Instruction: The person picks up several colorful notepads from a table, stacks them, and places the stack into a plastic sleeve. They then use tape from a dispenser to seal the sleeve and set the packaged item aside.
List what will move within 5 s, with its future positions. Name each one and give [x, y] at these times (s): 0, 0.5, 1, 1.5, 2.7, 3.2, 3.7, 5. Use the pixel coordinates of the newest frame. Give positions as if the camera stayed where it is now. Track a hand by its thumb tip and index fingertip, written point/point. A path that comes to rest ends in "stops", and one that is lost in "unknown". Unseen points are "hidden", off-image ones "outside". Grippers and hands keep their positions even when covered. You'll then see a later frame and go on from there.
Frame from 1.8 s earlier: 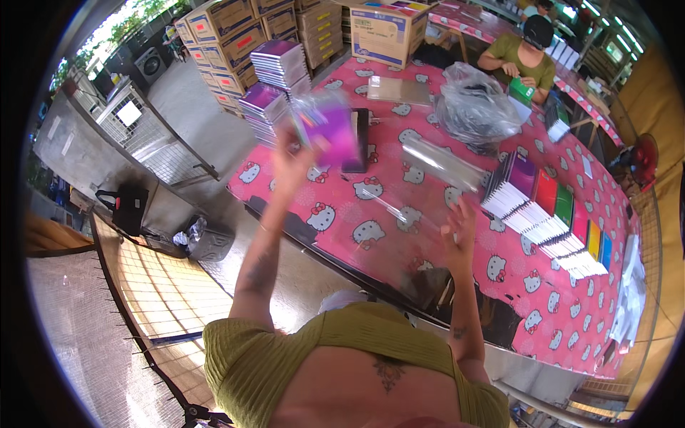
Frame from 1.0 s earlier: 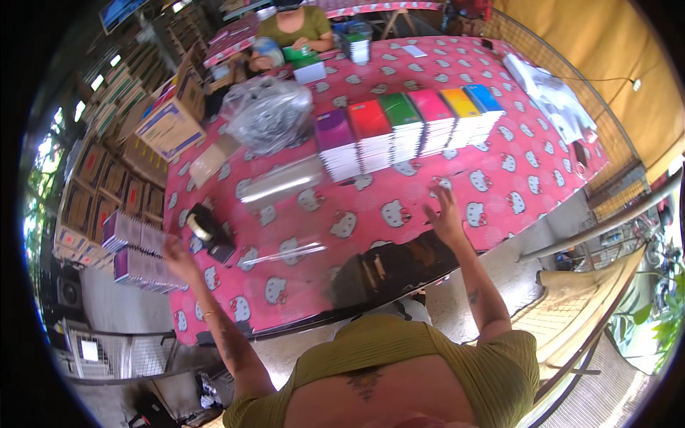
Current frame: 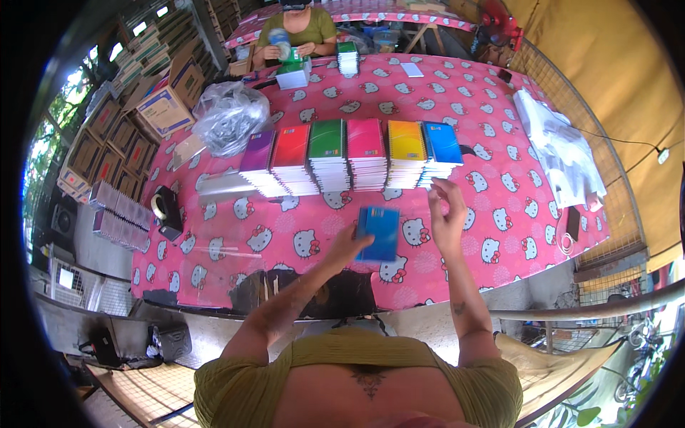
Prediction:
blue notepad: [377, 233] [359, 243] [359, 243] [359, 243] [359, 243] [359, 243] hidden hidden
pink notepad: [365, 138] [370, 165] [379, 257] hidden hidden hidden hidden hidden
red notepad: [291, 146] [287, 151] [350, 285] stops
yellow notepad: [406, 140] [406, 140] [410, 144] [364, 264] [378, 274] [378, 274] hidden hidden
green notepad: [326, 139] [326, 139] [326, 139] [348, 244] [369, 256] stops
blue notepad: [442, 142] [442, 142] [442, 142] [442, 142] [447, 143] [417, 200] [357, 240] [357, 240]
red notepad: hidden hidden [292, 147] [292, 147] [299, 146] [297, 147] [369, 259] [369, 259]
purple notepad: [257, 151] [257, 151] [257, 151] [257, 151] [257, 151] [257, 151] [257, 151] [337, 213]
left hand: [372, 239]/[370, 227] [288, 173]/[287, 154] [368, 206]/[364, 198] [341, 274]/[344, 259] [288, 170]/[289, 154] [291, 159]/[291, 145] [332, 216]/[325, 191] [322, 212]/[337, 205]
right hand: [424, 197]/[429, 181] [388, 178]/[379, 166] [405, 182]/[405, 158] [389, 251]/[372, 241] [448, 167]/[451, 149] [410, 232]/[409, 222] [404, 256]/[404, 248] [392, 254]/[389, 249]

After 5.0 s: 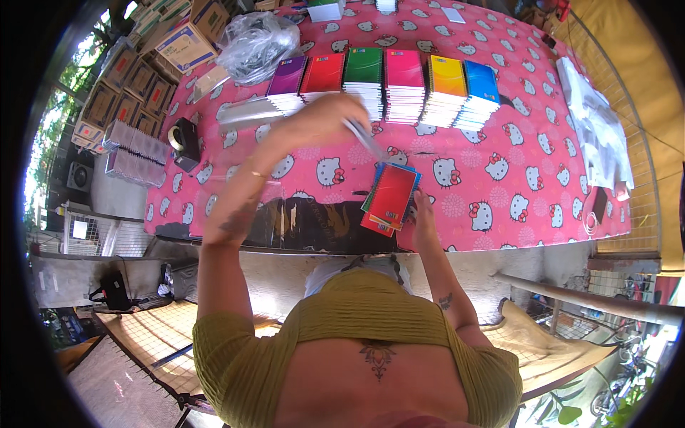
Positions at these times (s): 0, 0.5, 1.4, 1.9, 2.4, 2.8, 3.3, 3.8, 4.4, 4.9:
blue notepad: hidden hidden hidden hidden hidden hidden hidden hidden [329, 220] [359, 242]
purple notepad: [365, 138] [393, 177] [349, 195] [365, 209] hidden hidden hidden hidden hidden hidden
stack of colorful notepads: hidden [389, 193] [356, 206] [364, 225] [368, 232] [345, 200] [350, 198] [346, 195] [343, 194] [340, 228]
left hand: [348, 135]/[365, 128] [383, 190]/[378, 176] [346, 203]/[353, 196] [354, 226]/[364, 202] [355, 238]/[363, 215] [347, 221]/[335, 172] [350, 219]/[341, 175] [343, 218]/[342, 174] [335, 223]/[335, 168] [350, 232]/[365, 202]
right hand: [419, 192]/[415, 187] [391, 179]/[390, 179] [357, 203]/[373, 190] [371, 227]/[389, 209] [392, 189]/[386, 161] [333, 218]/[371, 174] [335, 215]/[362, 178] [336, 214]/[369, 176] [346, 225]/[358, 212] [386, 230]/[375, 219]

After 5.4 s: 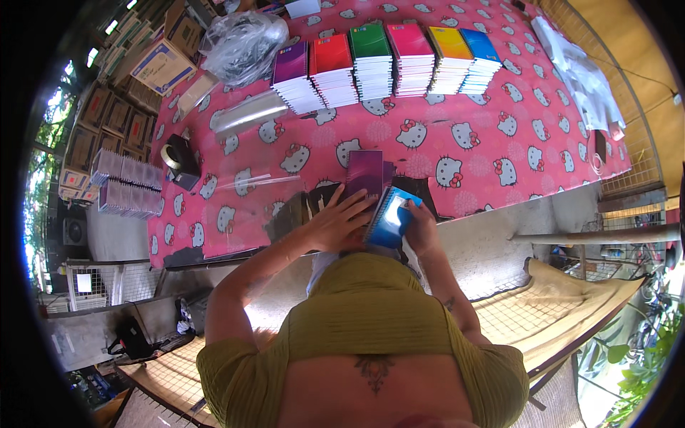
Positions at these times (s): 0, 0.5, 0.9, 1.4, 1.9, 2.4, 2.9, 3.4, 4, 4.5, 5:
blue notepad: [392, 217] [387, 184] [402, 184] [407, 175] [373, 191] hidden hidden hidden hidden hidden hidden
stack of colorful notepads: [367, 182] [361, 194] [367, 193] [391, 161] [377, 176] [382, 180] [383, 191] [362, 185] [256, 192] [298, 178] [298, 177]
left hand: [361, 248]/[377, 212] [353, 240]/[373, 226] [356, 214]/[360, 193] [372, 186]/[359, 157] [376, 193]/[355, 151] [387, 203]/[370, 158] [377, 204]/[364, 148] [365, 204]/[349, 166] [256, 182]/[259, 186] [288, 168]/[276, 177] [280, 230]/[277, 222]
right hand: [413, 200]/[403, 192] [375, 162]/[366, 163] [416, 155]/[395, 155] [424, 154]/[424, 134] [376, 190]/[394, 159] [374, 198]/[396, 164] [378, 212]/[393, 176] [360, 206]/[363, 168] [331, 201]/[331, 154] [327, 172]/[332, 165] [334, 227]/[329, 218]

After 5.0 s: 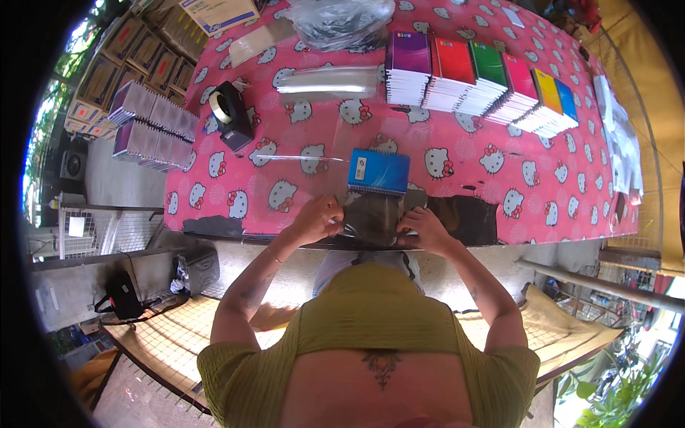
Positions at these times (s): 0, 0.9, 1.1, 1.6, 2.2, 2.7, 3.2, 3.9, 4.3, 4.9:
clear plastic sleeve: [377, 184] [377, 169] [380, 165] [383, 161] [382, 172] [378, 172] [381, 158] [376, 170] stops
left hand: [343, 219]/[342, 211] [336, 166]/[337, 162] [343, 145]/[343, 143] [387, 127]/[386, 123] [372, 165]/[377, 159] [372, 176]/[378, 167] [384, 167]/[383, 146] [237, 138]/[239, 136] [329, 153]/[324, 155] [375, 184]/[364, 174]
right hand: [403, 229]/[401, 219] [403, 197]/[409, 186] [356, 210]/[363, 184] [362, 207]/[364, 181] [359, 204]/[360, 180] [378, 197]/[384, 171] [390, 190]/[388, 173] [396, 192]/[392, 175] [390, 194]/[389, 178] [383, 182]/[383, 157]

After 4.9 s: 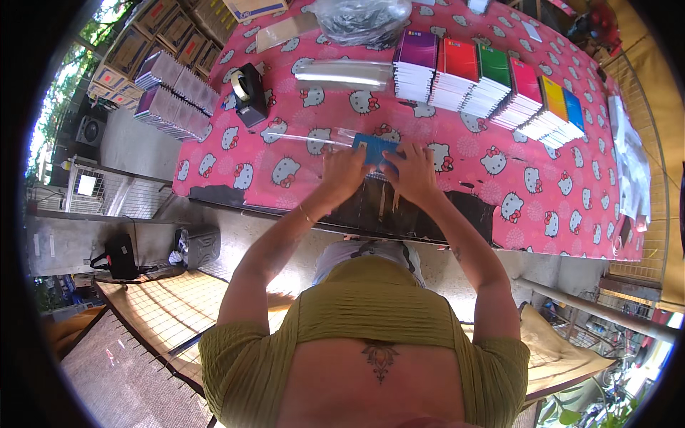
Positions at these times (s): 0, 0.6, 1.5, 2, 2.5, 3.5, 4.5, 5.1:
stack of colorful notepads: [378, 152] [368, 142] [361, 142] [373, 141] [372, 142] [375, 149] stops
clear plastic sleeve: [378, 152] [368, 142] [358, 140] [371, 138] [369, 140] [378, 140] stops
left hand: [378, 169]/[368, 158] [320, 127]/[320, 118] [254, 104]/[254, 104] [257, 106]/[258, 107] [329, 128]/[338, 114] [381, 125]/[376, 88] [375, 134]/[368, 123] [248, 100]/[247, 104]
right hand: [385, 167]/[388, 144] [389, 142]/[389, 120] [351, 144]/[347, 128] [357, 145]/[359, 120] [355, 148]/[355, 127] [377, 146]/[379, 132] [380, 138]/[388, 118] [382, 136]/[393, 123]

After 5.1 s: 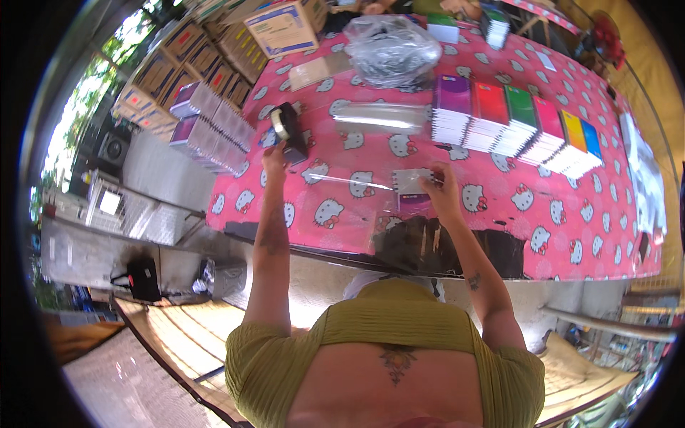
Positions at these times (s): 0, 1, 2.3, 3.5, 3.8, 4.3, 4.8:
clear plastic sleeve: [414, 188] [418, 191] [429, 184] [419, 192] stops
left hand: [283, 141]/[281, 145] [302, 155]/[300, 158] [410, 207]/[398, 181] [285, 152]/[280, 151] [281, 157]/[278, 158] [395, 196]/[406, 183] [409, 188]/[416, 183]
right hand: [420, 181]/[429, 168] [422, 182]/[431, 170] [430, 200]/[424, 187] [402, 210]/[405, 200] [401, 212]/[405, 199] [399, 214]/[401, 198] [423, 227]/[426, 195]

